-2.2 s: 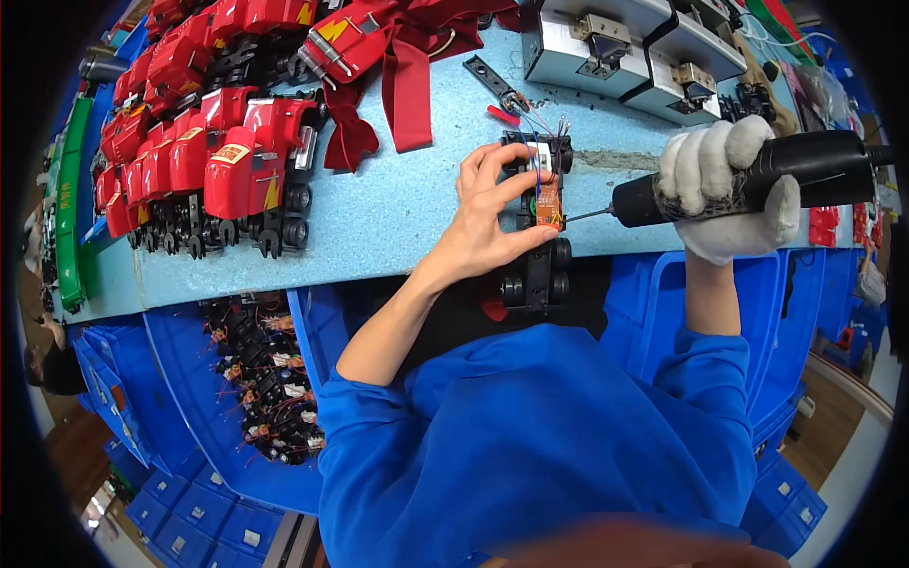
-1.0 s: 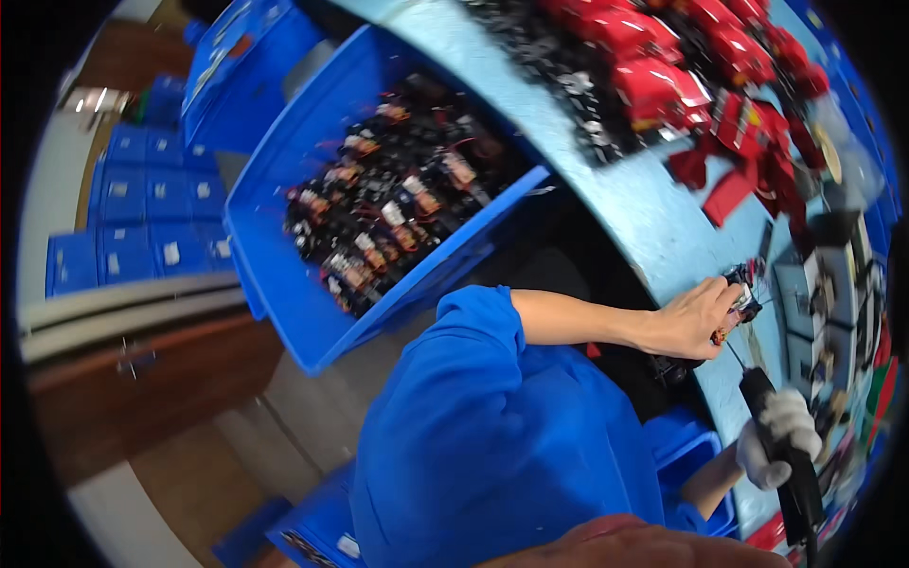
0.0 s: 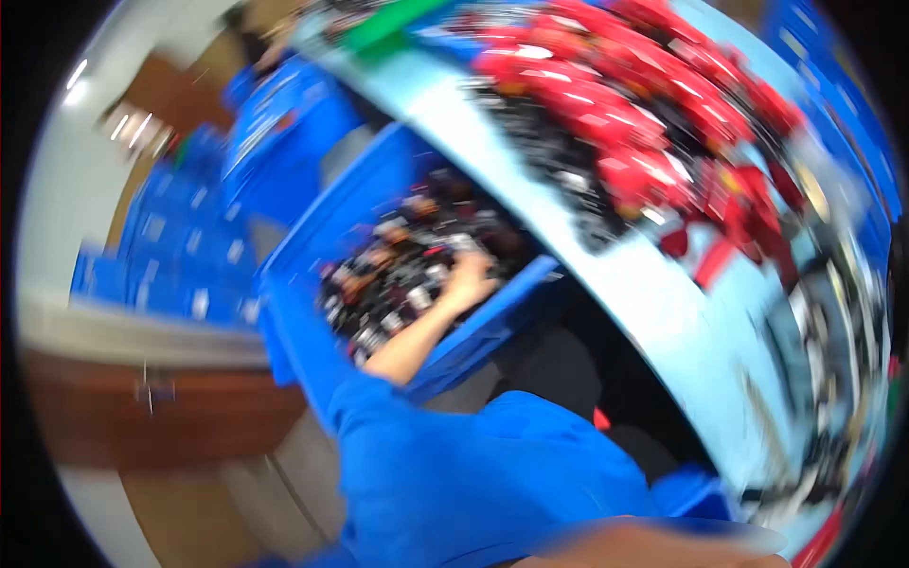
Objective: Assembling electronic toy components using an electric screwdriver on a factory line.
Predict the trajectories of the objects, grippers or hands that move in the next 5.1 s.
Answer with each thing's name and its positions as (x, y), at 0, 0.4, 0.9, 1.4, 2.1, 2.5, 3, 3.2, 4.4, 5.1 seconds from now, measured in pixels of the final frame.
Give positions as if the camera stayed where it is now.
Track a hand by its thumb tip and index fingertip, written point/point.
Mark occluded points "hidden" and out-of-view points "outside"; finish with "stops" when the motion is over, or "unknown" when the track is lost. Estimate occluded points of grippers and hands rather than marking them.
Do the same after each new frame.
black electric screwdriver: (804, 495) (795, 526) (774, 512) (779, 511) (812, 523) (797, 434) (734, 414) (729, 419) (786, 493) (783, 486)
black toy truck chassis with circuit board: hidden (802, 460) (802, 469) (800, 471) (771, 462) (720, 374) (718, 389) (714, 397) stops
left hand: (490, 283)/(488, 268) (501, 194)/(484, 155) (681, 301)/(702, 283) (710, 384)/(725, 380) (707, 461)/(758, 432) (726, 377)/(717, 384) (691, 394)/(722, 344) (703, 368)/(712, 357) (684, 367)/(679, 367) (705, 398)/(716, 397)
right hand: (810, 481)/(814, 466) (800, 508)/(795, 515) (769, 493)/(772, 501) (767, 498)/(770, 515) (771, 529)/(810, 504) (789, 419)/(789, 420) (709, 419)/(720, 412) (699, 429)/(715, 419) (799, 480)/(805, 479) (790, 498)/(803, 480)

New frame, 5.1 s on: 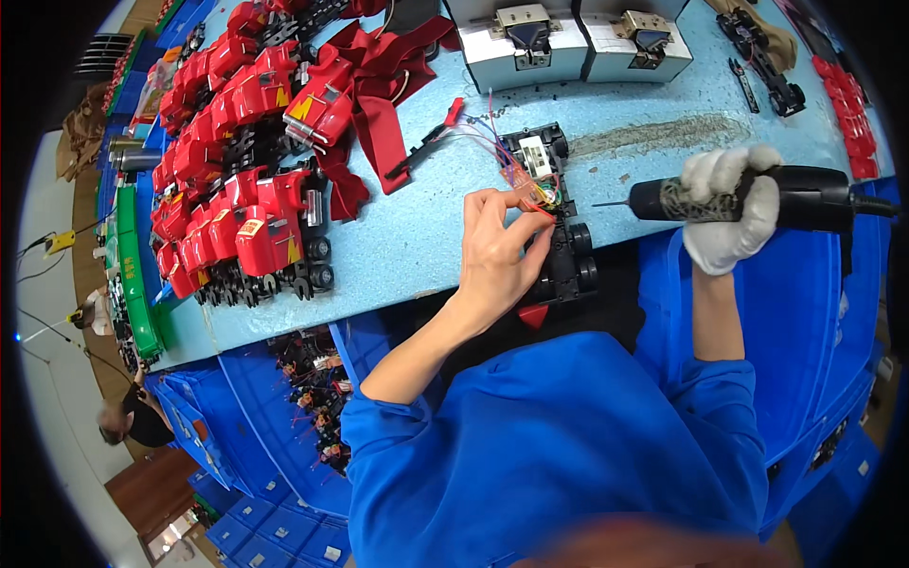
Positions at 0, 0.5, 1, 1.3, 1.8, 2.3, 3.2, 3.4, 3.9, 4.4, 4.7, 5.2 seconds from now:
black electric screwdriver: (739, 197) (743, 184) outside (753, 71) (655, 119) (658, 128) (766, 255) (768, 260) (740, 259) (730, 266) (736, 264) (686, 157)
black toy truck chassis with circuit board: (551, 213) (541, 200) (544, 200) (545, 197) (548, 198) (546, 199) (528, 203) (528, 203) (528, 203) (528, 203) (528, 203) (544, 202)
left hand: (543, 232)/(544, 222) (543, 207)/(508, 205) (539, 204)/(512, 203) (545, 200)/(518, 194) (552, 198)/(524, 194) (551, 208)/(526, 198) (574, 282)/(569, 267) (581, 287)/(565, 279) (518, 224)/(538, 261) (532, 220)/(549, 251) (547, 230)/(561, 239) (546, 235)/(542, 210)
right hand: (768, 196)/(754, 157) (751, 186)/(734, 151) outside (778, 18)/(758, 30) (672, 77)/(635, 84) (712, 87)/(643, 83) (880, 330)/(846, 249) (880, 341)/(852, 257) (844, 371)/(819, 278) (822, 394)/(801, 275) (814, 400)/(806, 286) (750, 159)/(683, 123)

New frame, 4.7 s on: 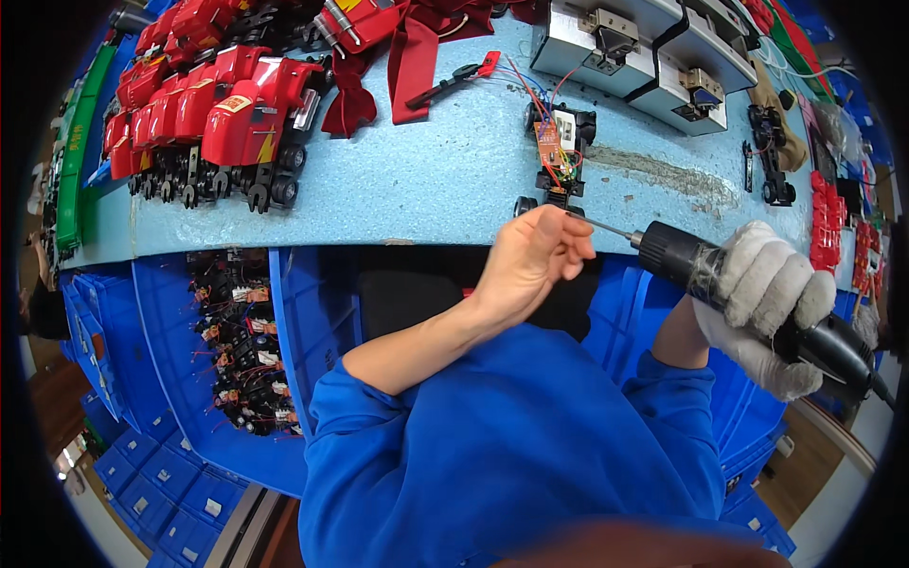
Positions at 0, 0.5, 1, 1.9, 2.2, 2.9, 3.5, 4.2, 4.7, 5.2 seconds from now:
black electric screwdriver: (753, 298) (737, 205) (702, 144) (811, 111) (772, 186) (710, 160) (704, 191) (788, 112) (755, 171) (755, 178)
black toy truck chassis with circuit board: (558, 185) (557, 189) (556, 189) (557, 194) (559, 195) (562, 196) (559, 196) (565, 204) (563, 209) (564, 212)
left hand: (566, 216)/(573, 230) (544, 222)/(553, 196) (543, 224)/(555, 196) (572, 169)/(552, 141) (570, 159)/(563, 129) (573, 161)/(567, 132) (557, 160)/(548, 140) (574, 210)/(570, 156) (582, 219)/(570, 162) (579, 231)/(574, 170)
right hand: (795, 412)/(803, 328) (785, 228)/(745, 180) (672, 113)/(658, 120) (818, 86)/(802, 85) (831, 187)/(789, 166) (668, 119)/(659, 123) (704, 192)/(688, 161) (845, 122)/(808, 84) (809, 195)/(773, 147) (811, 211)/(775, 154)

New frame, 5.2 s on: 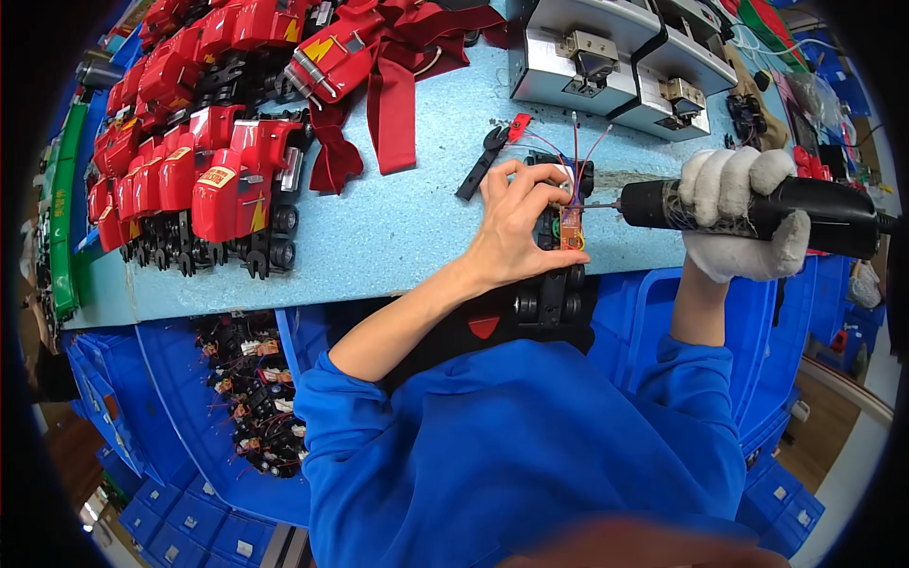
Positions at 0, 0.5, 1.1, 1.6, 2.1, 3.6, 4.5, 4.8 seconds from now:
black electric screwdriver: (746, 210) (739, 215) (727, 230) (702, 216) (679, 1) (783, 243) (676, 460) (667, 431)
right hand: (800, 237)/(766, 186) (790, 232)/(745, 186) (737, 231)/(702, 181) (738, 209)/(690, 155) outside (785, 264)/(738, 219) (738, 295)/(715, 228) (725, 292)/(700, 227)

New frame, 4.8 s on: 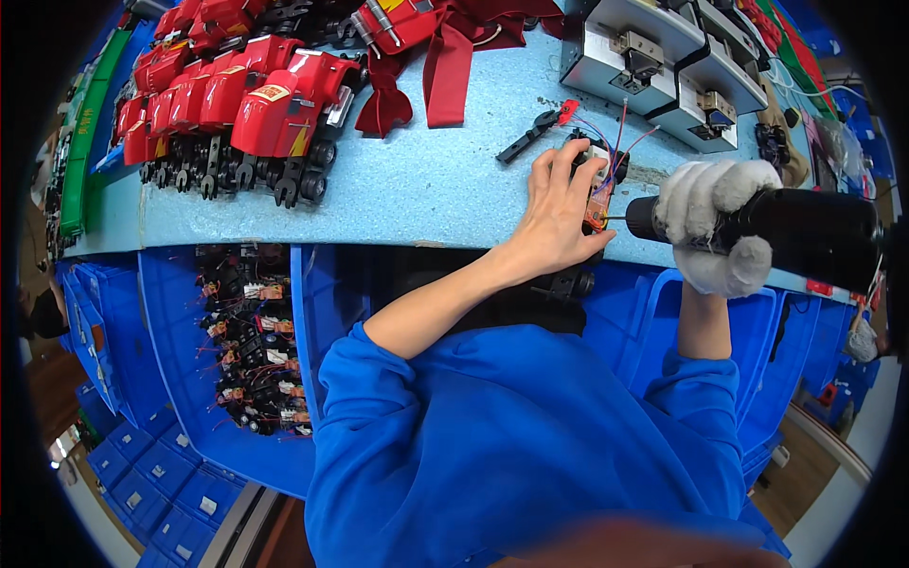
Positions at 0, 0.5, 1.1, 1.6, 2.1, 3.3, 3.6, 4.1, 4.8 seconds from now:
black electric screwdriver: (753, 227) (749, 238) (699, 190) stops
black toy truck chassis with circuit board: (587, 222) (480, 215) (255, 400) hidden hidden hidden hidden hidden hidden
black toy truck chassis with circuit board: (773, 146) (773, 146) (773, 146) (773, 146) (786, 183) (637, 171) (596, 139) (606, 140) (560, 196)
left hand: (604, 234)/(603, 161) (499, 231)/(450, 160) (261, 379)/(241, 398) (272, 334)/(260, 335) (215, 297)/(193, 281) (589, 222)/(599, 148) (577, 173)/(575, 154) (539, 161)/(539, 121) (525, 56)/(533, 19)
right hand: (749, 248)/(725, 197) (808, 207)/(785, 191) (719, 191)/(712, 179) (765, 211)/(779, 211) (772, 202)/(800, 204) (713, 127)/(686, 94) (588, 211)/(614, 148) (613, 186)/(628, 145) (548, 226)/(554, 171)

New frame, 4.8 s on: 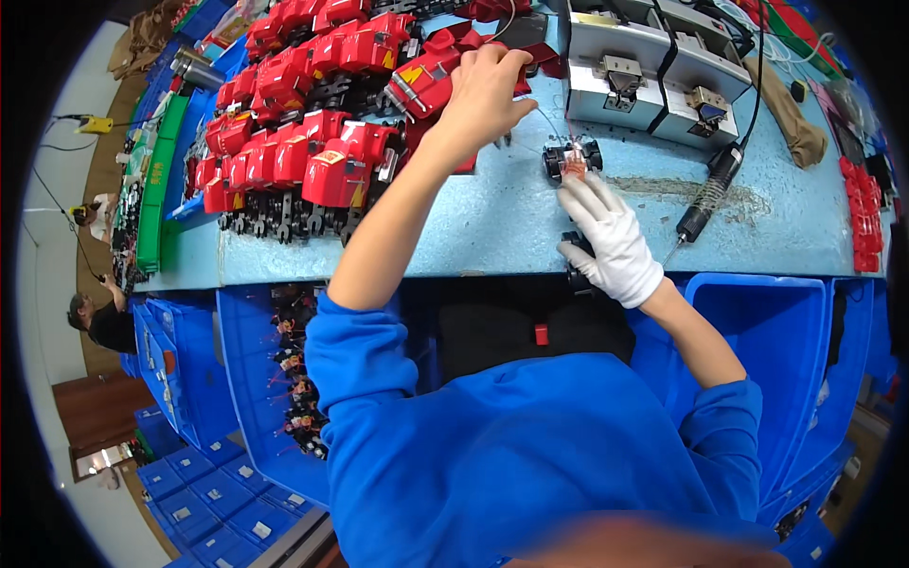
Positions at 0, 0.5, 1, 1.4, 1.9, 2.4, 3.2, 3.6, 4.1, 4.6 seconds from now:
black electric screwdriver: (709, 195) (709, 195) (709, 195) (717, 199) (765, 220) (776, 210) (818, 128) (806, 130) (722, 161) (694, 159)
black toy truck chassis with circuit board: (579, 213) (583, 204) (584, 208) (591, 214) (587, 212) (585, 214) (558, 227) (571, 227) (583, 224) (584, 222)
left hand: (534, 99)/(532, 66) (527, 127)/(522, 113) (551, 152)/(541, 145) (545, 215)/(544, 219) (573, 219)/(576, 220) (585, 226)/(583, 218) (548, 235)/(536, 209) (569, 234)/(552, 212) (577, 227)/(566, 192) (581, 224)/(566, 198)
right hand: (579, 244)/(573, 193) (574, 246)/(571, 194) (575, 244)/(578, 186) (699, 195)/(751, 181) (776, 205)/(774, 184) (814, 256)/(790, 170) (839, 126)/(808, 98) (805, 96)/(789, 100) (785, 163)/(707, 130) (739, 164)/(667, 133)

